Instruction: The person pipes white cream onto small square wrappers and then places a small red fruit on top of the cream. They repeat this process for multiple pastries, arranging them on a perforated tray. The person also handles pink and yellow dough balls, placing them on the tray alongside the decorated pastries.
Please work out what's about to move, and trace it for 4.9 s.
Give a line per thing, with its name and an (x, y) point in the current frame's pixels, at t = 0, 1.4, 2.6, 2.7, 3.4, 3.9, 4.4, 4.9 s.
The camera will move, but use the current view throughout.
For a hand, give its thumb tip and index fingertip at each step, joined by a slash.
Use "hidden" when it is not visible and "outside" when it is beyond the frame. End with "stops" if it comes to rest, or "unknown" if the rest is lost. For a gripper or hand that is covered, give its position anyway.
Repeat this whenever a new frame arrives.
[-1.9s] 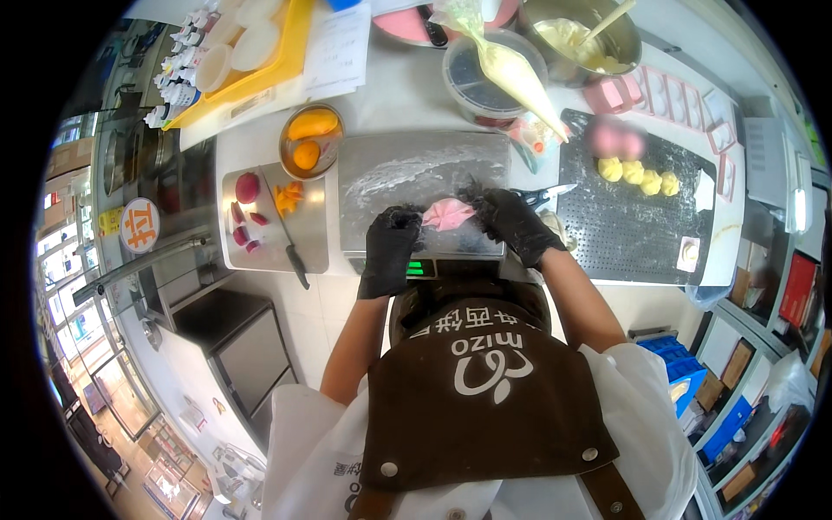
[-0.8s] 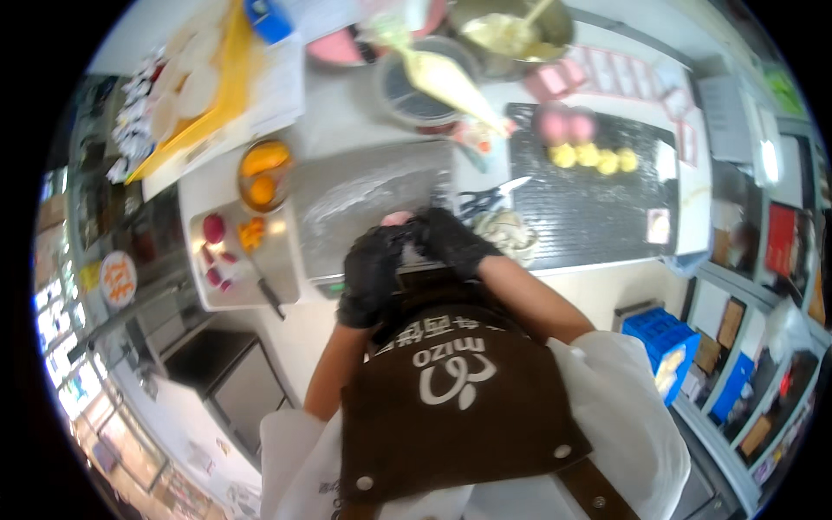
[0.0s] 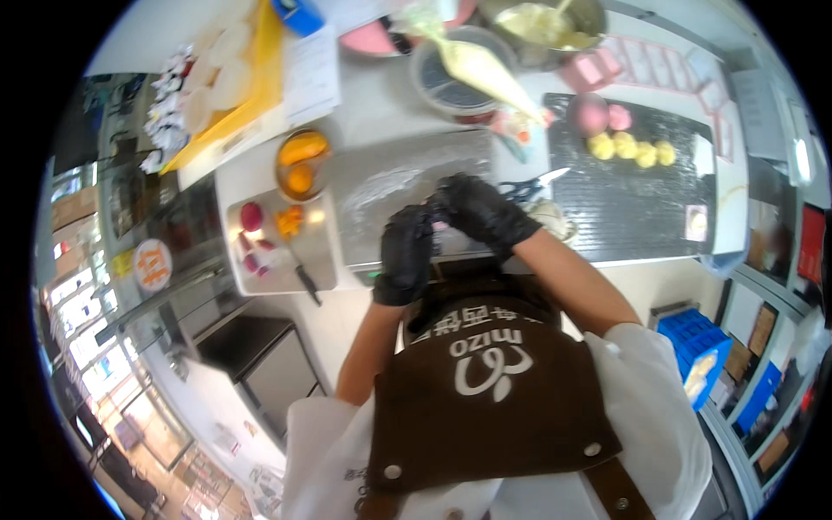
pink wrapped mochi: (439, 225) hidden (642, 123) stops
pink square wrapper with cream filling: (697, 222) (697, 222) (697, 222) (697, 222) (687, 219) (687, 218) (690, 219) (641, 204)
left hand: (424, 224)/(433, 212) (388, 225)/(388, 215) (521, 229)/(526, 228) (560, 227)/(565, 224) (665, 199)/(662, 197) (662, 200)/(659, 197) (667, 198)/(661, 199) (606, 201)/(603, 200)
right hand: (439, 215)/(434, 205) (641, 133)/(643, 125) (705, 243)/(703, 243) (702, 245)/(699, 244) (684, 234)/(684, 233) (687, 231)/(683, 229) (690, 227)/(685, 225) (647, 205)/(641, 202)

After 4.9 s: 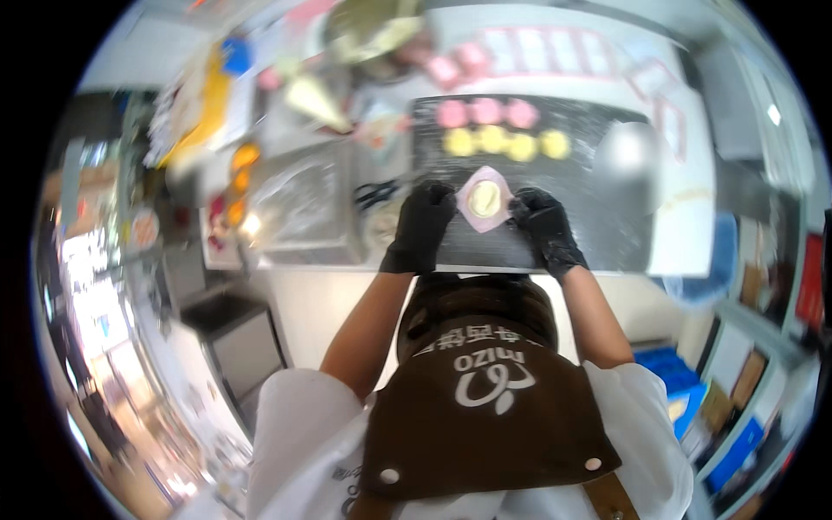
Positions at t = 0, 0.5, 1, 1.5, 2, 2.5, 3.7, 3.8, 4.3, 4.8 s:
pink square wrapper with cream filling: (485, 199) (292, 208) stops
small red dragon fruit piece: (219, 251) (219, 251) (219, 251) (219, 251) (219, 251) (229, 245) (283, 208) stops
crumpled off-white cloth: (381, 227) (381, 227) (381, 227) (381, 227) (381, 227) (381, 227) (381, 227) (381, 227) (381, 227) (401, 223)
left hand: (449, 199)/(450, 199) (282, 218)/(285, 215) (243, 270)/(245, 263) (225, 286)/(228, 281) (223, 268)/(219, 260) (234, 244)/(235, 239) (288, 210)/(288, 199) (288, 211)/(287, 200) (279, 216)/(278, 208) (363, 282)/(367, 269)
right hand: (511, 203)/(508, 201) (315, 191)/(321, 190) (397, 184)/(404, 177) (393, 286)/(400, 286) (307, 317)/(316, 313) (307, 321)/(313, 316) (373, 292)/(379, 287) (374, 288)/(380, 284) (389, 275)/(395, 273) (419, 233)/(423, 218)

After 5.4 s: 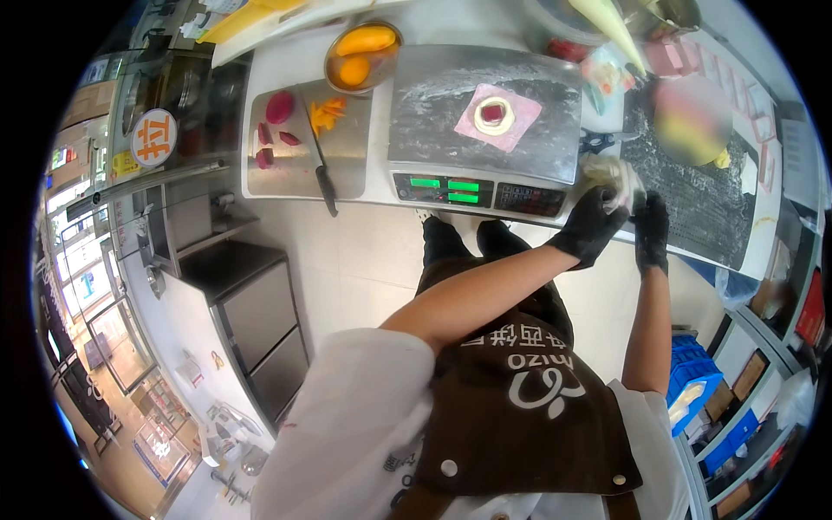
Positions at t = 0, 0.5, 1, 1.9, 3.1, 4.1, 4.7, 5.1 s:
piping bag of cream: (606, 22) (606, 22) (602, 5) (525, 58) (500, 81) (653, 55) (600, 76) (521, 52)
left hand: (625, 212)/(617, 193) (450, 259)/(454, 260) (411, 268)/(418, 269) (433, 255)/(438, 254) (433, 253)/(438, 254) (434, 251)/(436, 256) (437, 256)/(440, 257) (428, 252)/(434, 259)
right hand: (636, 195)/(635, 193) outside outside outside/(551, 9) (521, 10)/(509, 18) unknown

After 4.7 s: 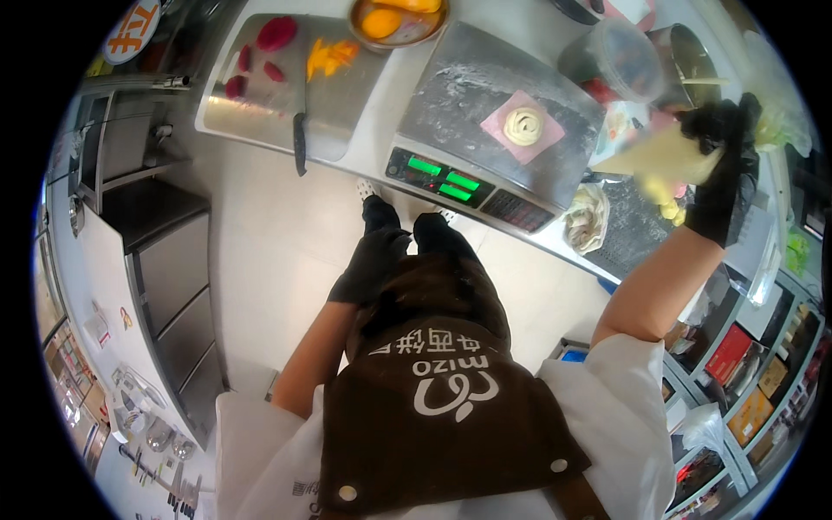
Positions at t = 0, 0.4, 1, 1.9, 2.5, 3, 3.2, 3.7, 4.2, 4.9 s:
piping bag of cream: (672, 153) (621, 102) (598, 115) (645, 70) (652, 75) stops
crumpled off-white cloth: (585, 218) (585, 218) (585, 218) (585, 218) (567, 208) (561, 269) (532, 258) (578, 259) (637, 212) (637, 212)
left hand: (406, 245)/(407, 245) (399, 239)/(401, 246) (410, 237)/(410, 242) (411, 251)/(413, 255) (479, 250)/(480, 251) (558, 274)/(562, 268) (531, 262)/(531, 257) (514, 254)/(516, 239) (463, 83)/(492, 95) (488, 26)/(519, 69)
right hand: (743, 99)/(714, 127) (686, 63)/(662, 68) (636, 63)/(625, 61) (634, 34)/(643, 35) (577, 199)/(576, 194) (559, 262)/(560, 257) (532, 250)/(534, 236) (572, 245)/(573, 228) (551, 167)/(538, 152) (458, 166)/(451, 162)

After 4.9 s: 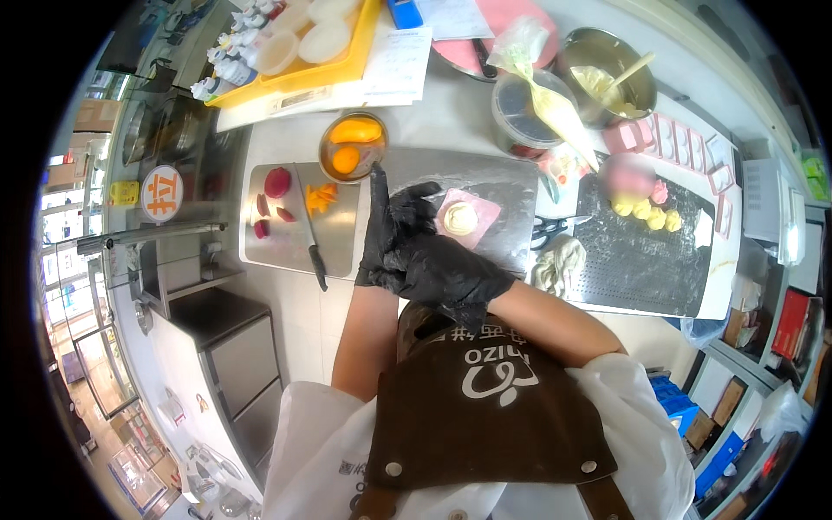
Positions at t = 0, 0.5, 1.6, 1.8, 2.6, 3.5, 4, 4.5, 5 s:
left hand: (387, 167)/(431, 182) (507, 268)/(513, 263) (437, 231)/(428, 230) (436, 229)/(434, 230) (419, 225)/(421, 231) (467, 229)/(464, 226) (455, 222)/(452, 224) (458, 223)/(457, 222) (441, 232)/(435, 228)
right hand: (400, 277)/(398, 275) (454, 198)/(454, 191) (491, 212)/(494, 204) (490, 213)/(493, 204) (514, 218)/(515, 216) (473, 227)/(465, 224) (474, 189)/(466, 180) (491, 204)/(492, 202) (498, 223)/(499, 217)

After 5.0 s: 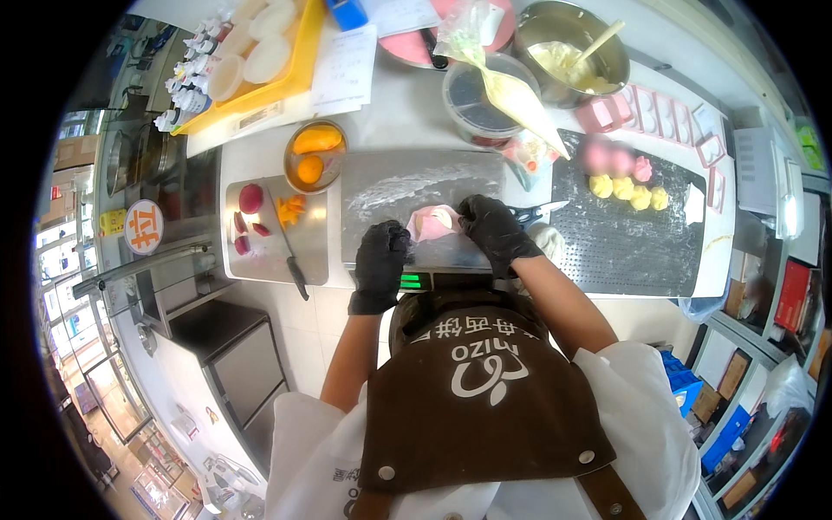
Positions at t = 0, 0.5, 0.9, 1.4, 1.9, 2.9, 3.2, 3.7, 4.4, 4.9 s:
left hand: (404, 235)/(399, 232) (405, 230)/(405, 231) (396, 224)/(399, 216) (425, 224)/(424, 218) (432, 239)/(433, 230) (432, 238)/(440, 220) (436, 241)/(438, 224) (413, 230)/(413, 217) (409, 229)/(414, 223) (437, 226)/(439, 226)
right hand: (462, 220)/(463, 212) (464, 217)/(465, 209) (473, 217)/(475, 213) (445, 218)/(447, 224) (440, 233)/(428, 219) (437, 226)/(436, 221) (440, 227)/(435, 222) (472, 220)/(473, 211) (463, 216)/(467, 218) (446, 222)/(451, 228)

